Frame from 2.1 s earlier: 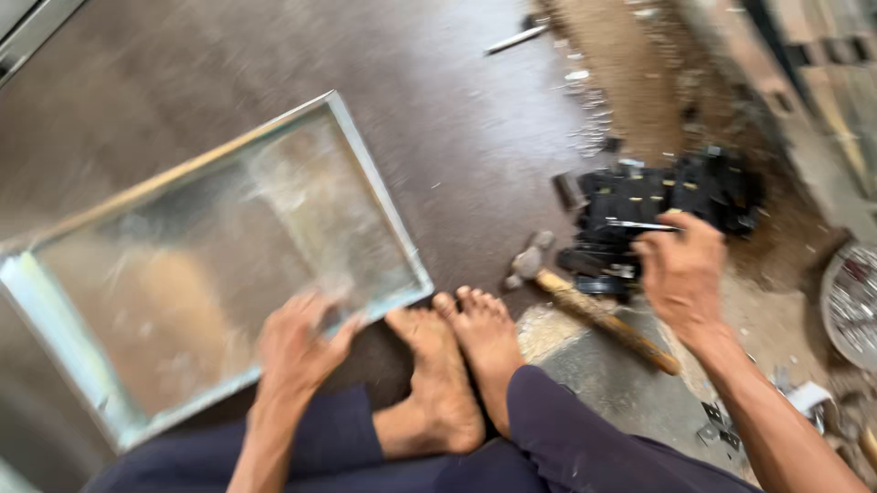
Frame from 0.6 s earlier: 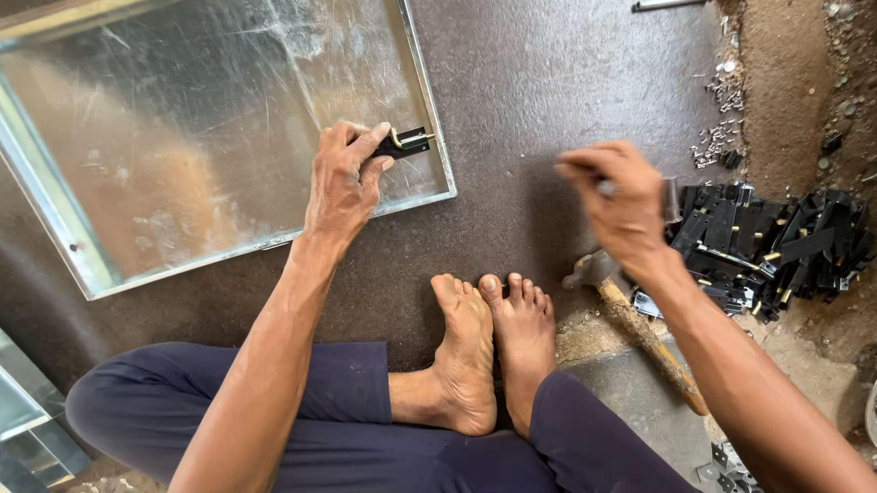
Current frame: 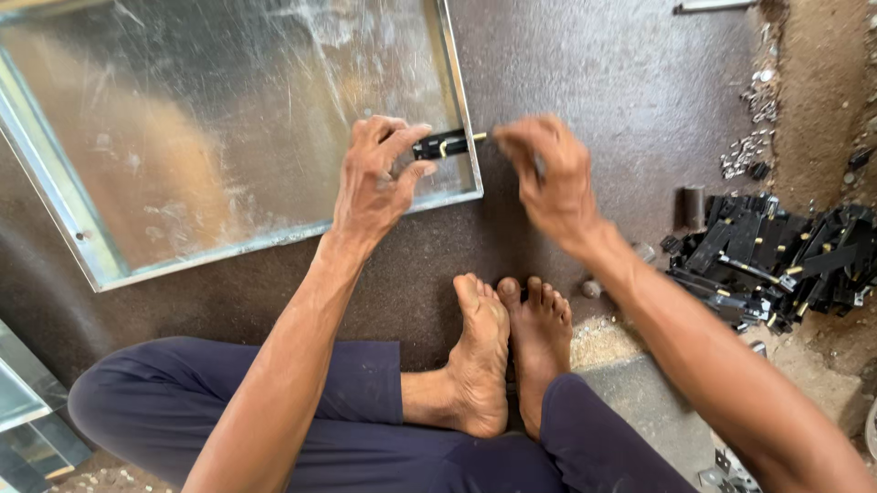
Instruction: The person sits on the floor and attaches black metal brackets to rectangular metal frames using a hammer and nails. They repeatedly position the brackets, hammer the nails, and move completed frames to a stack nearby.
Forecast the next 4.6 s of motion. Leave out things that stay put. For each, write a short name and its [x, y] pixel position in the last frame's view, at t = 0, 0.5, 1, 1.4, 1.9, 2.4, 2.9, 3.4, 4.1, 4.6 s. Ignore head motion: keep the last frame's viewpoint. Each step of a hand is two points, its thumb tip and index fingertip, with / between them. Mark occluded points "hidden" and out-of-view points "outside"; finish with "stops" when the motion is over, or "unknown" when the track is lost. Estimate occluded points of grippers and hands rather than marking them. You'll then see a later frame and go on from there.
wooden-handled ball-peen hammer: [641, 260] [641, 260] [657, 312] [666, 344] [547, 208] [530, 183] [643, 286] [607, 258] [591, 220] [696, 282]
black latch bracket with brass pin: [444, 144] [455, 141] [467, 131] [468, 139] [471, 135] [467, 145] [479, 144] stops
thin steel punch: [715, 5] [715, 5] [715, 5] [715, 5] [715, 5] [715, 5] [746, 17] [465, 88] [477, 131] [515, 147]
left hand: [434, 160]/[431, 131] [436, 159]/[434, 140] [447, 156]/[441, 137] [463, 161]/[449, 143] [451, 158]/[443, 154] [445, 158]/[442, 151] [703, 24]/[736, 5] [465, 93]/[476, 81] [460, 122]/[482, 101] [494, 153]/[516, 142]
right hand: [500, 143]/[495, 132] [470, 164]/[494, 160] [508, 176]/[524, 164] [649, 354]/[679, 347] [565, 262]/[573, 277] [569, 242]/[574, 268] [650, 339]/[642, 356] [616, 305]/[616, 330] [616, 283]/[617, 302] [674, 329]/[667, 350]

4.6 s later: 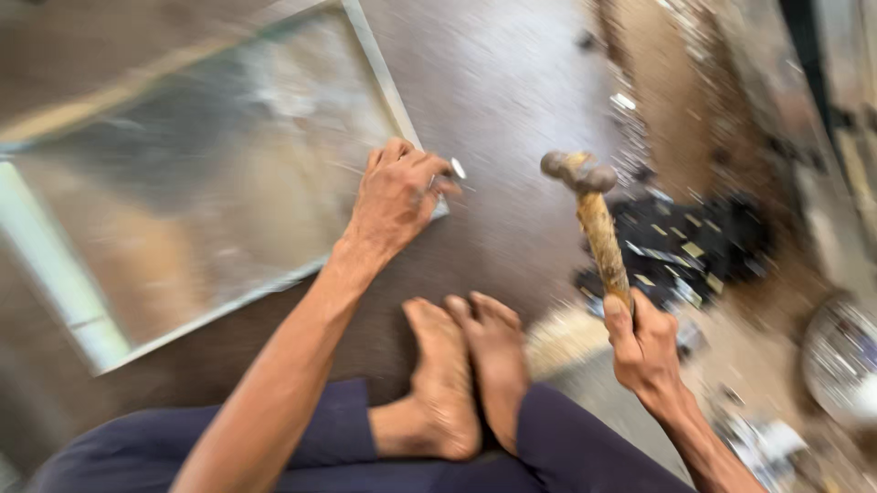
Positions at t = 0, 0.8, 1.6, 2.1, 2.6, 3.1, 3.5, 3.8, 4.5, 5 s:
rectangular sheet-metal tray: [212, 185] [212, 185] [212, 185] [212, 185] [212, 185] [212, 185] [237, 208] [250, 207] [256, 207] [223, 219]
wooden-handled ball-peen hammer: [603, 246] [544, 264] [542, 208] [546, 268] [613, 305] stops
black latch bracket with brass pin: [421, 174] [421, 174] [421, 174] [421, 174] [436, 192] [427, 203] [418, 163] [418, 166] [434, 163] [417, 129]
thin steel punch: [449, 171] [595, 301] stops
short thick steel rivet setter: hidden [419, 157] [439, 156] [407, 131] [553, 322] [553, 322] [553, 322] [553, 322] [553, 322] hidden
left hand: [435, 179]/[450, 167] [414, 157]/[424, 134] [420, 164]/[431, 142] [423, 167]/[423, 150] [433, 212]/[424, 187] [414, 228]/[406, 206] [381, 235]/[374, 236] [405, 236]/[387, 232] [413, 243]/[397, 238] [387, 211]/[365, 207]
right hand: [608, 296]/[610, 318] [561, 312]/[566, 332] [564, 269]/[562, 282] [565, 317]/[570, 325] [662, 215]/[671, 199] [651, 199]/[658, 201] [448, 222]/[457, 200] [499, 250]/[518, 217] [460, 232]/[470, 224] [429, 206]/[444, 165]

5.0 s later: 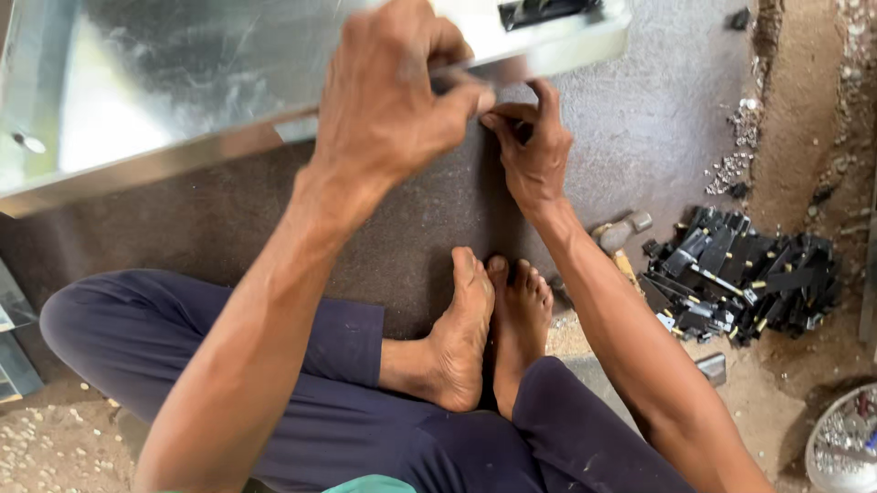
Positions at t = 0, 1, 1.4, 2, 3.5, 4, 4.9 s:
rectangular sheet-metal tray: [274, 55] [318, 95] [326, 90] [322, 86] [313, 79] [283, 77] [283, 77]
wooden-handled ball-peen hammer: [630, 274] [578, 211] [575, 207] [567, 200] [587, 225] [625, 237] [587, 289]
black latch bracket with brass pin: [548, 11] outside stops
left hand: [472, 101]/[449, 87] [477, 172]/[471, 165] [483, 168]/[473, 162] [485, 175]/[474, 167] [495, 98]/[488, 81] [454, 157]/[427, 123] [384, 373]/[345, 354]
right hand: [494, 128]/[531, 86] [599, 280]/[592, 278] [574, 254]/[572, 280] [572, 253]/[571, 277] [593, 287]/[589, 301] [630, 273]/[650, 259] [352, 322]/[333, 296]

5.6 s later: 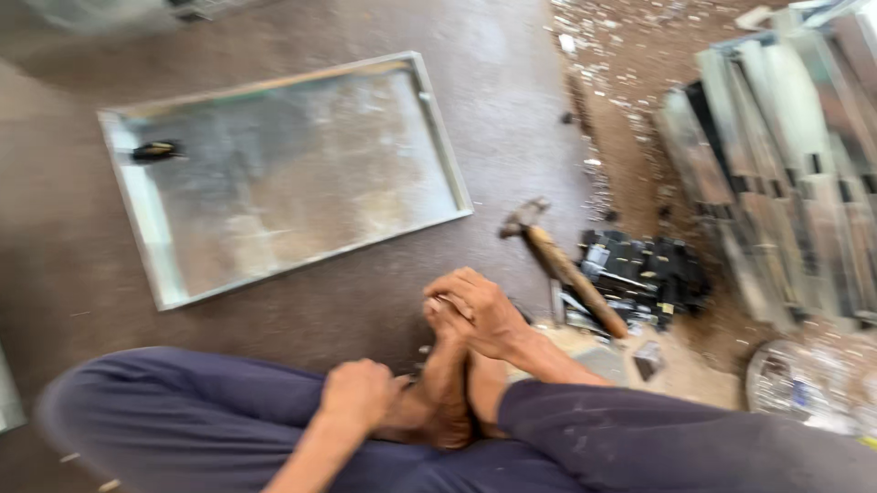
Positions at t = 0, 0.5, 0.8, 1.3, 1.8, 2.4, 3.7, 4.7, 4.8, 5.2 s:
rectangular sheet-metal tray: [290, 178] [263, 162] [281, 198] [282, 167] [282, 167] [282, 167] [320, 92] [357, 67] stops
wooden-handled ball-peen hammer: [565, 274] [565, 274] [565, 274] [565, 274] [565, 274] [565, 274] [565, 274] [559, 208] [540, 176] [479, 137]
black latch bracket with brass pin: hidden hidden [632, 221] [501, 202] [419, 185] [404, 135] [418, 44] [448, 54] [444, 53] [432, 61]
left hand: [405, 380]/[378, 387] [401, 223]/[371, 229] [406, 280]/[357, 280] [478, 259]/[478, 231] [383, 222]/[378, 193] [363, 187]/[368, 166] [399, 118]/[397, 103] [436, 112]/[420, 110] [436, 117]/[419, 112] [429, 122]/[420, 117]
right hand: [444, 310]/[440, 295] [592, 258]/[614, 229] [613, 245]/[641, 211] [526, 241]/[513, 232] [612, 209]/[622, 202] [591, 188]/[601, 179] [424, 121]/[436, 117] [559, 227]/[568, 218] [543, 210]/[544, 199] [508, 177]/[514, 197]

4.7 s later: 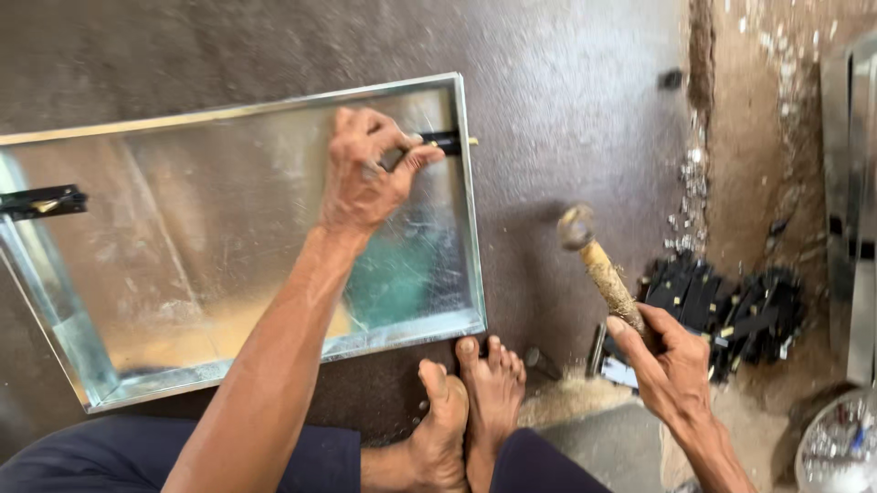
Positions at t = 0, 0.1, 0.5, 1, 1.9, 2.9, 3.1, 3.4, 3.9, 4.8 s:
wooden-handled ball-peen hammer: [614, 292] [590, 258] [493, 186] [614, 213] [610, 262] [672, 194] [568, 204] [646, 208] [593, 264] [541, 191]
black latch bracket with brass pin: [437, 144] [430, 143] [413, 139] [441, 150] stops
thin steel punch: [596, 349] [596, 349] [596, 349] [596, 349] [444, 106] [448, 87] [446, 89] [509, 190] [619, 276] [619, 276]
short thick steel rivet setter: [543, 363] [543, 363] [543, 363] [543, 363] [543, 363] [543, 363] [543, 363] [543, 363] [427, 106] [475, 91]
left hand: [442, 150]/[418, 140] [440, 157]/[416, 143] [433, 154]/[419, 147] [441, 169]/[429, 149] [456, 115]/[467, 96] [443, 105]/[460, 95] [445, 95]/[455, 82] [499, 279]/[517, 262] [453, 126]/[459, 103] [447, 89]/[470, 76]
right hand: [610, 319]/[626, 298] [590, 306]/[594, 277] [544, 247]/[550, 268] [622, 264]/[608, 293] [626, 307]/[614, 335] [601, 260]/[597, 277] [579, 258]/[582, 287] [630, 267]/[620, 295] [597, 310]/[601, 335] [578, 241]/[568, 271]

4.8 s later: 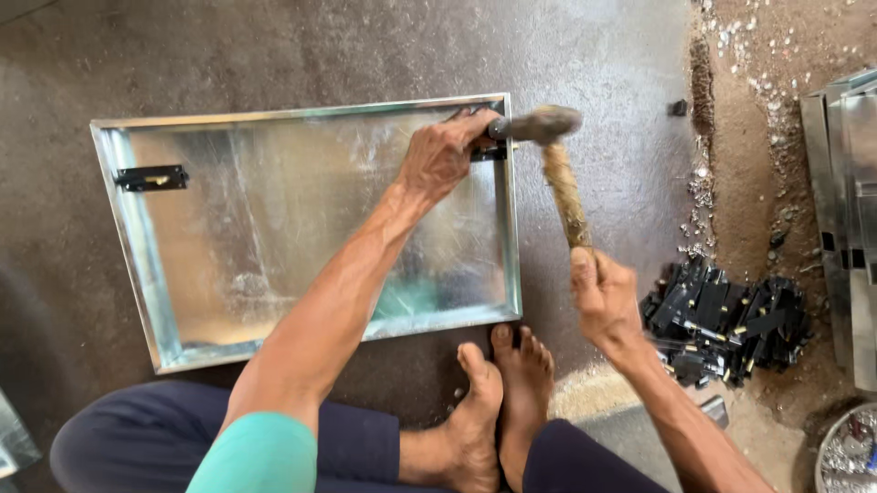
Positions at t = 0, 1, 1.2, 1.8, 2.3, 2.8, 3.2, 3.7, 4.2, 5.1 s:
rectangular sheet-metal tray: [315, 230] [335, 221] [357, 206] [313, 246] [301, 253] [349, 247] [345, 224] [345, 211] stops
wooden-handled ball-peen hammer: [567, 203] [667, 333] [667, 333] [667, 333] [667, 333] [642, 312] [648, 303] [549, 190] [560, 199] [571, 195]
black latch bracket with brass pin: [151, 178] [151, 178] [151, 178] [151, 178] [91, 212] [182, 213] stops
black latch bracket with brass pin: [486, 149] [495, 156] [495, 141] [459, 148] [469, 97] [487, 123] stops
short thick steel rivet setter: [493, 130] [571, 344] [571, 344] [571, 344] [571, 344] [571, 344] [571, 344] [571, 344] [571, 344] hidden
left hand: [477, 126]/[497, 115] [480, 171]/[468, 152] [488, 159]/[475, 143] [386, 363]/[376, 352] [386, 307]/[355, 314] [435, 342]/[418, 343] [433, 134]/[417, 105] [473, 120]/[445, 66] [474, 123]/[445, 84] [474, 123]/[443, 59]
right hand: [596, 249]/[586, 279] [698, 288]/[706, 287] [708, 180]/[716, 171] [597, 268]/[603, 260] [490, 202]/[499, 186] [649, 333]/[676, 319] [651, 336]/[676, 328] [566, 257]/[561, 270] [570, 253]/[572, 282] [570, 255]/[568, 272]

